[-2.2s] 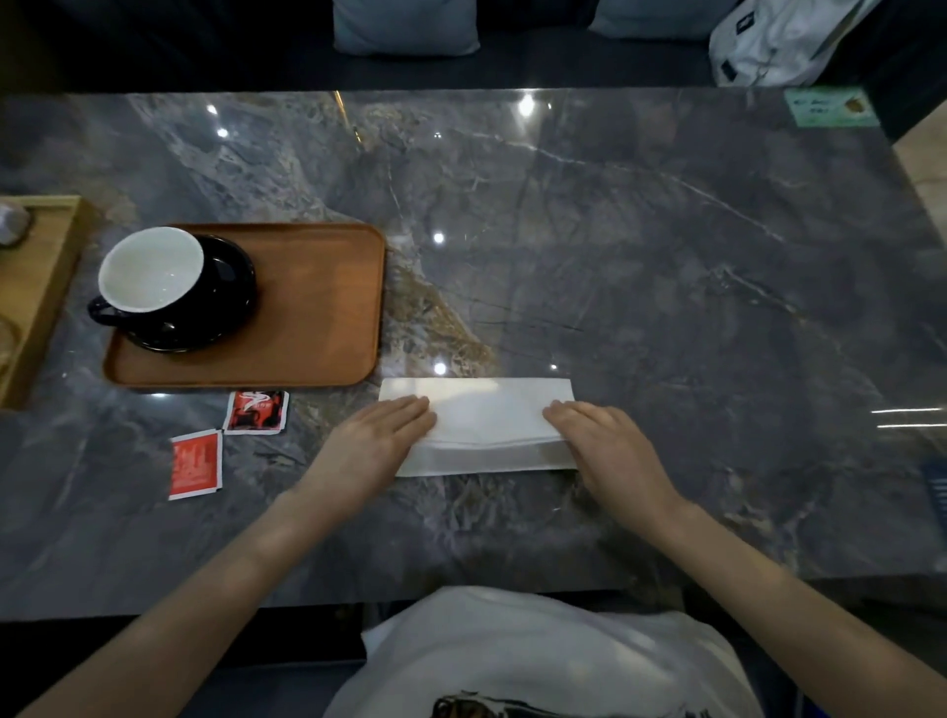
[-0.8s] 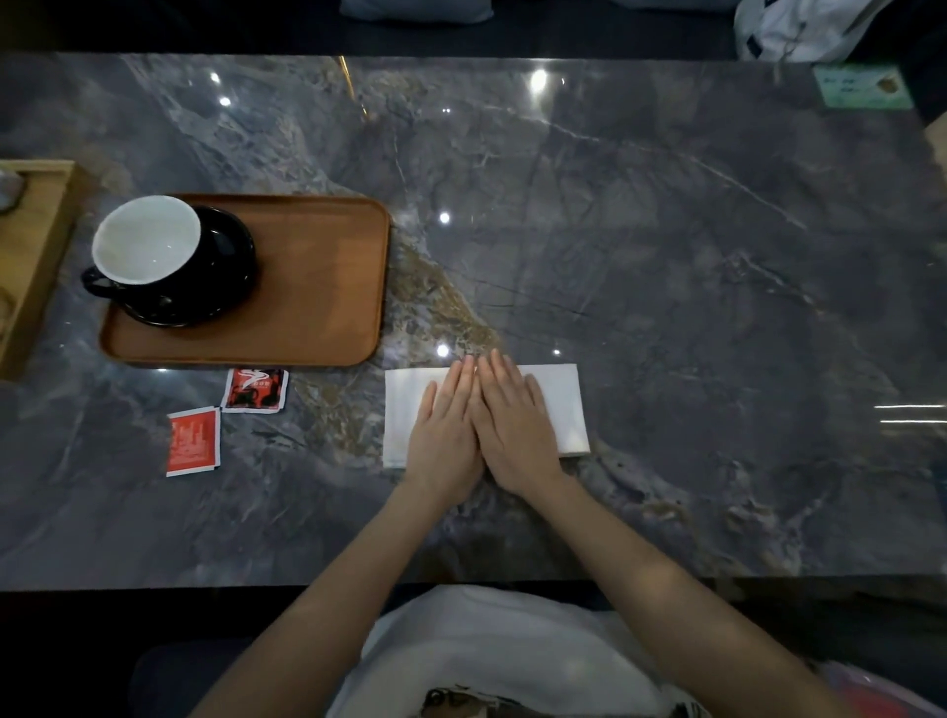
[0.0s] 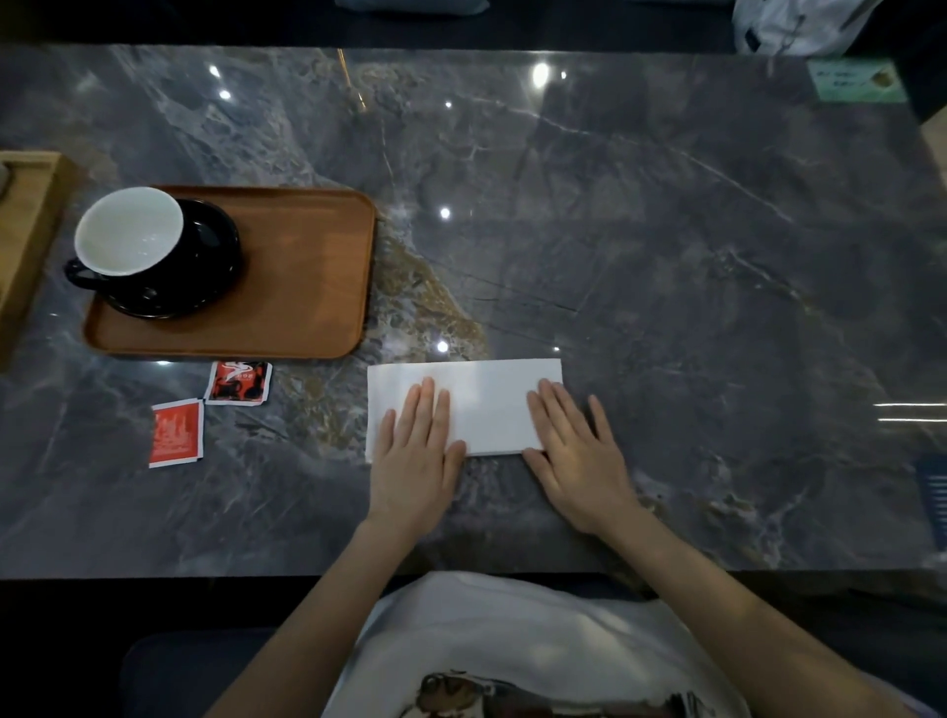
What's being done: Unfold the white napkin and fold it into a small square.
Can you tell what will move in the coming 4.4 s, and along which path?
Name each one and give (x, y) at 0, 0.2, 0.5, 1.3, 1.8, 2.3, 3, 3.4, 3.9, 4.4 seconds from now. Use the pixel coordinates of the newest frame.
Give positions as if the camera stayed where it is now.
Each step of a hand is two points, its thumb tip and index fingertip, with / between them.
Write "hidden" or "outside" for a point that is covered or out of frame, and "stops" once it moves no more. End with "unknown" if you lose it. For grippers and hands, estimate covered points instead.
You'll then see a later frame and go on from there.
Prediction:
white paper napkin: (466, 409) (467, 409) (470, 410) (456, 410) (428, 406) (417, 400) (408, 402) (415, 394) (426, 396) (426, 401)
left hand: (457, 430)/(436, 398) (456, 430)/(436, 395) (480, 426)/(454, 376) (530, 475)/(475, 429) (476, 437)/(483, 433) (400, 423)/(381, 412) (361, 413)/(359, 392) (403, 398)/(396, 359) (405, 394)/(393, 348) (412, 397)/(397, 343)
right hand: (528, 438)/(539, 400) (554, 419)/(550, 394) (536, 389)/(549, 343) (527, 369)/(511, 354) (474, 324)/(473, 355) (448, 358)/(449, 365) (430, 356)/(446, 353) (413, 399)/(444, 360) (409, 435)/(431, 396) (435, 397)/(477, 338)

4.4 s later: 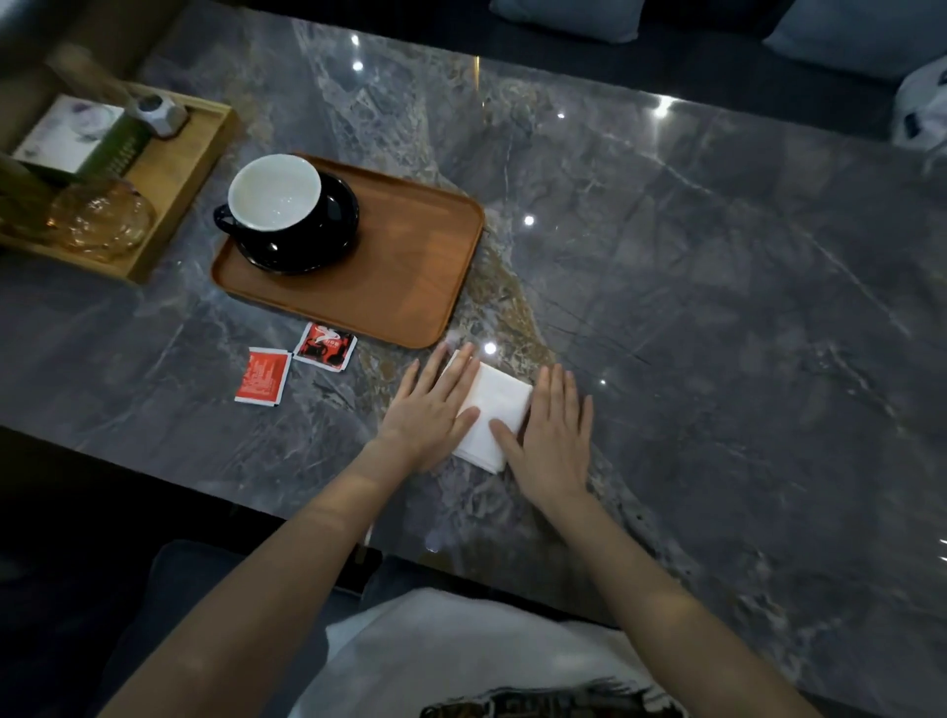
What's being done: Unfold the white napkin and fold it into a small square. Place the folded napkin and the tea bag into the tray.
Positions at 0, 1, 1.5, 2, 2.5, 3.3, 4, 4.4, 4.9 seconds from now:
white paper napkin: (487, 413) (402, 316) (414, 232) (430, 231) (431, 231) (424, 228) stops
red and black tea bag packet: (326, 346) (326, 346) (326, 346) (326, 346) (326, 346) (326, 346) (323, 350) (325, 360) (392, 302)
orange-red tea bag packet: (263, 376) (263, 376) (263, 376) (263, 376) (263, 376) (263, 376) (259, 375) (269, 372) (290, 372)
left hand: (476, 406)/(473, 350) (391, 309)/(422, 292) (394, 199)/(394, 203) (412, 208)/(394, 195) (405, 232)/(410, 216) (346, 227)/(361, 228) (264, 383)/(239, 347) (267, 387)/(256, 356) (280, 363)/(286, 357)
right hand: (496, 411)/(548, 366) (412, 282)/(415, 266) (446, 213)/(461, 225) (463, 209)/(478, 222) (448, 251)/(462, 235) (387, 252)/(388, 245) (324, 384)/(334, 360) (323, 369)/(328, 329) (390, 290)/(392, 289)

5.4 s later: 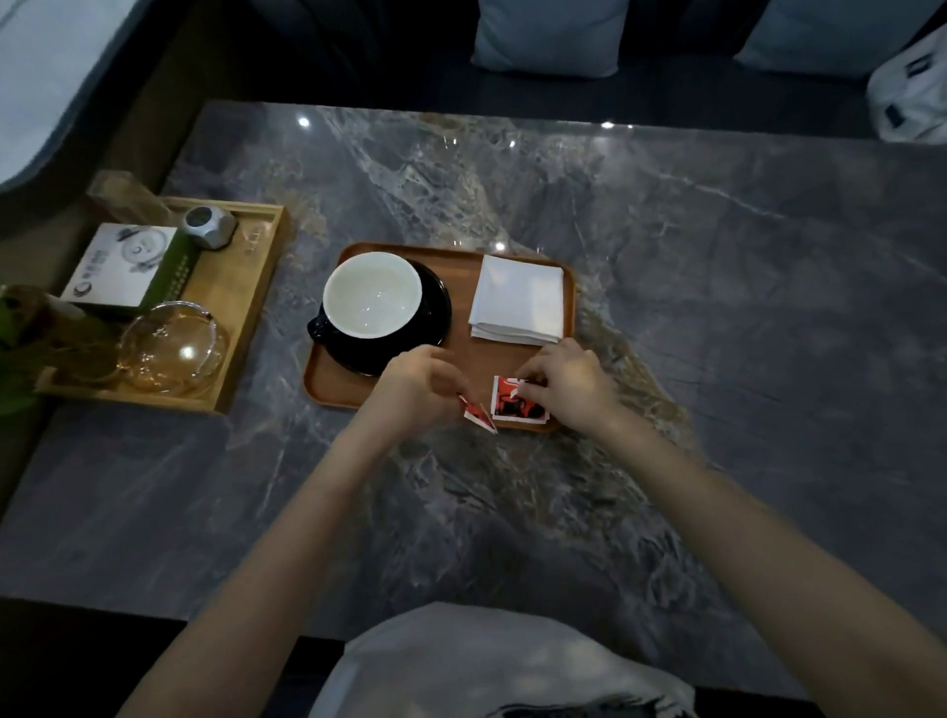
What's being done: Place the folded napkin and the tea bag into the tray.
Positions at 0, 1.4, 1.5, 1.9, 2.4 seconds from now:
left hand: (460, 405)/(472, 392) (499, 382)/(500, 364) (503, 384)/(502, 367) stops
right hand: (518, 383)/(516, 370) (530, 386)/(539, 369) (530, 386)/(540, 369) (532, 389)/(542, 371) (534, 388)/(548, 377)

